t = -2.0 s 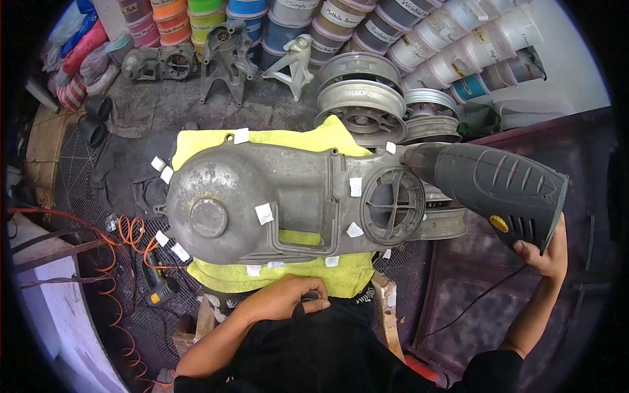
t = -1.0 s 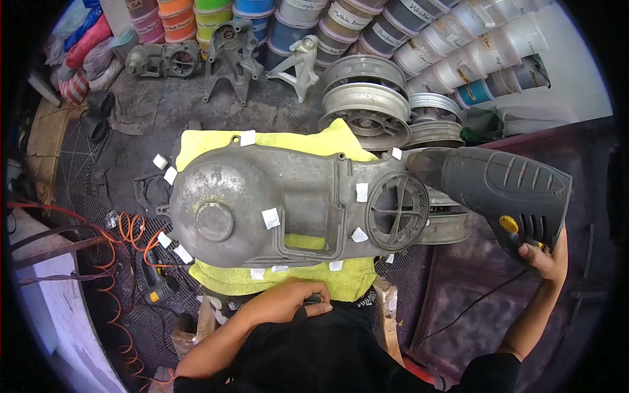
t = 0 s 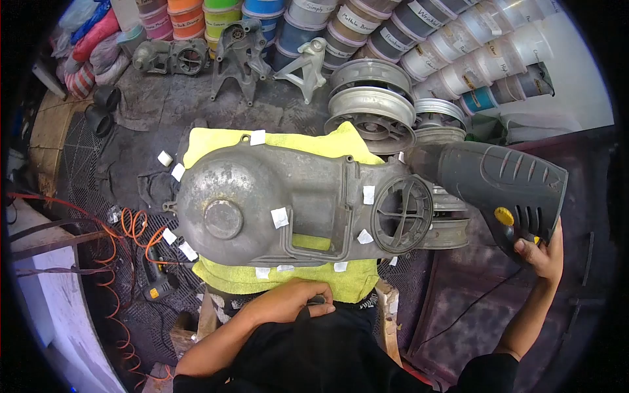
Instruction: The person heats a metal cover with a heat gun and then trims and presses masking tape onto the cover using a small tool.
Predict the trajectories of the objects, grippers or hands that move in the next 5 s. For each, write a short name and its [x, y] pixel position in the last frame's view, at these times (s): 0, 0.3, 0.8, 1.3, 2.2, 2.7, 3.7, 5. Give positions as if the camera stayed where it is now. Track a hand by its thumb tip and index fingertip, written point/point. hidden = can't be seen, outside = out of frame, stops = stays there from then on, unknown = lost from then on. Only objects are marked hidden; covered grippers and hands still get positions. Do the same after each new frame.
dark grey heat gun: [499, 183] [503, 188] [487, 225] [474, 270] [471, 291] [468, 306] [415, 330] [332, 293]
small folded dark sandpaper: [316, 300] [316, 300] [317, 300] [315, 301] [313, 311] [314, 315] [311, 360] [297, 357]
left hand: [333, 310]/[328, 305] [333, 311]/[327, 304] [332, 311]/[327, 305] [331, 312]/[326, 305] [332, 326]/[316, 316] [331, 330]/[313, 320] [328, 369]/[310, 364] [315, 375]/[302, 363]
right hand: [517, 248]/[530, 204] [517, 257]/[532, 210] [514, 269]/[530, 223] [509, 305]/[529, 261] [496, 334]/[515, 302] [488, 342]/[507, 323] [445, 358]/[453, 323] [397, 340]/[408, 308]

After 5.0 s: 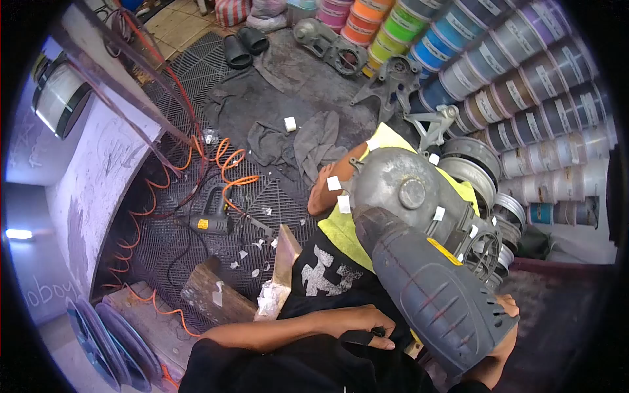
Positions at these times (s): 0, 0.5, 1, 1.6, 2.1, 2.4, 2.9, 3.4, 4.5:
dark grey heat gun: [432, 285] [421, 258] [422, 247] [477, 149] [498, 153] [523, 173] [525, 183] [533, 198] [472, 354]
small folded dark sandpaper: [378, 331] [379, 325] [379, 324] [377, 321] [377, 320] [377, 320] [377, 316] [377, 310] hidden
left hand: [392, 348]/[373, 341] [393, 341]/[375, 334] [393, 340]/[374, 333] [394, 336]/[376, 331] [395, 336]/[374, 330] [393, 335]/[376, 330] [393, 331]/[377, 326] [393, 322]/[393, 321] [414, 323]/[421, 318]
right hand: [461, 335]/[480, 308] [443, 319]/[463, 288] [442, 306]/[457, 275] [502, 218]/[501, 200] [525, 218]/[514, 201] [539, 229]/[530, 215] [534, 235]/[526, 221] [551, 241]/[529, 233] [462, 354]/[461, 356]

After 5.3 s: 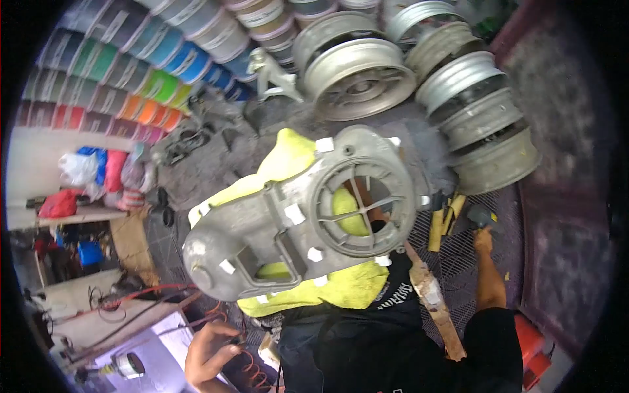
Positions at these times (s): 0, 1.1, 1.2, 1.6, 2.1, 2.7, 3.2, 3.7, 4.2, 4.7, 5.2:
small folded dark sandpaper: [234, 341] [347, 318] [360, 322] [326, 316] [381, 282] [396, 263] [370, 306] [323, 307] [306, 320] [316, 284] [268, 161]
left hand: [238, 349]/[232, 333] [348, 335]/[331, 311] [351, 335]/[339, 313] [320, 322]/[313, 303] [347, 319]/[339, 303] [338, 315]/[331, 306] [356, 319]/[352, 300] [316, 312]/[310, 301] [305, 331]/[296, 317] [304, 327]/[299, 314] [337, 315]/[337, 308]
right hand: [476, 231]/[487, 226] [415, 299]/[430, 260] [357, 340]/[358, 304] [329, 319]/[332, 307] [380, 284]/[385, 279] [394, 262]/[402, 259] [376, 305]/[378, 295] [326, 322]/[324, 306] [319, 328]/[302, 316] [321, 292]/[315, 278] [276, 166]/[273, 153]

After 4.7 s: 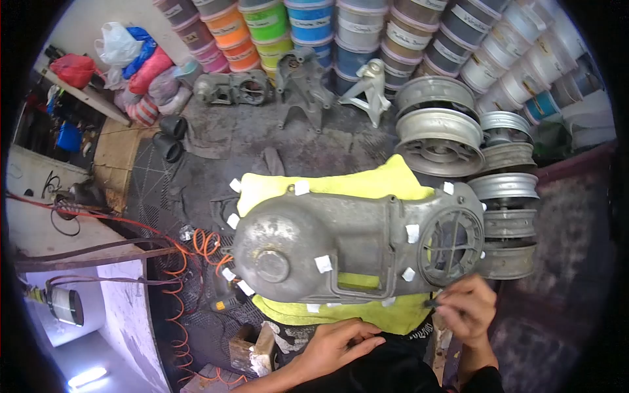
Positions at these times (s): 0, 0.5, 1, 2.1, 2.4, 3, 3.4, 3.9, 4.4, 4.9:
small folded dark sandpaper: [432, 304] [452, 187] [446, 180] [451, 182] [444, 188] [444, 181] [451, 173] [458, 168] [458, 182] [455, 190]
left hand: [379, 344]/[375, 330] [383, 338]/[379, 331] [388, 333]/[379, 329] [386, 331]/[377, 329] [385, 332]/[375, 331] [386, 330]/[377, 330] [385, 330]/[375, 330] [386, 330]/[374, 331] [386, 330]/[373, 331] [382, 332]/[370, 330]
right hand: [431, 311]/[438, 298] [460, 196]/[463, 185] [455, 186]/[455, 177] [462, 191]/[459, 176] [462, 193]/[458, 179] [452, 186]/[452, 175] [457, 180]/[459, 172] [461, 171]/[457, 164] [466, 180]/[456, 176] [464, 190]/[460, 184]

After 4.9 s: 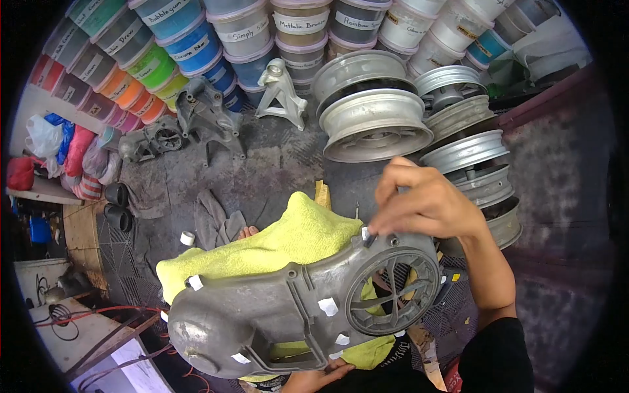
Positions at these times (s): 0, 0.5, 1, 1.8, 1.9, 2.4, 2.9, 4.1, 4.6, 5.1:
small folded dark sandpaper: [371, 240] [372, 237] [371, 243] [386, 231] [376, 235] [381, 232] [392, 229] [366, 251] [479, 252] [487, 247]
left hand: [349, 368]/[340, 364] [349, 368]/[341, 365] [350, 368]/[342, 365] [347, 370]/[346, 368] [348, 370]/[346, 368] [348, 370]/[346, 366] [348, 369]/[346, 366] outside [389, 239]/[380, 225] [393, 237]/[393, 223]
right hand: [384, 236]/[378, 227] [388, 231]/[382, 220] [391, 244]/[383, 231] [399, 231]/[386, 229] [395, 235]/[381, 233] [401, 231]/[388, 223] [398, 241]/[383, 235] [389, 252]/[388, 244] [485, 260]/[487, 244] [492, 253]/[492, 240]

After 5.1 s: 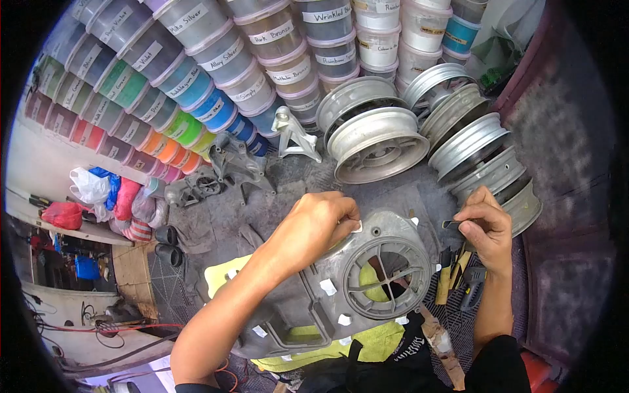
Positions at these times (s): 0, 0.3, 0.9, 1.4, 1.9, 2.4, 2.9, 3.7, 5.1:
small folded dark sandpaper: [451, 224] [454, 224] [448, 225] [381, 221] [349, 222] [345, 224] [357, 206] [360, 216] [364, 219]
small masking tape scrap: [358, 225] [351, 212] [353, 213] [338, 211] hidden hidden hidden hidden hidden
left hand: [354, 226]/[352, 216] [351, 225]/[353, 205] [348, 225]/[351, 205] [334, 217]/[334, 203] [310, 213]/[309, 200] [309, 215]/[307, 211] [327, 216]/[329, 206] [334, 213]/[335, 206] [347, 218]/[347, 215]
right hand: [457, 229]/[456, 217] [459, 229]/[459, 218] [454, 231]/[453, 219] [393, 226]/[391, 215] [362, 223]/[360, 216] [357, 224]/[356, 219] [365, 204]/[364, 197] [362, 212]/[355, 211] [371, 212]/[366, 208]

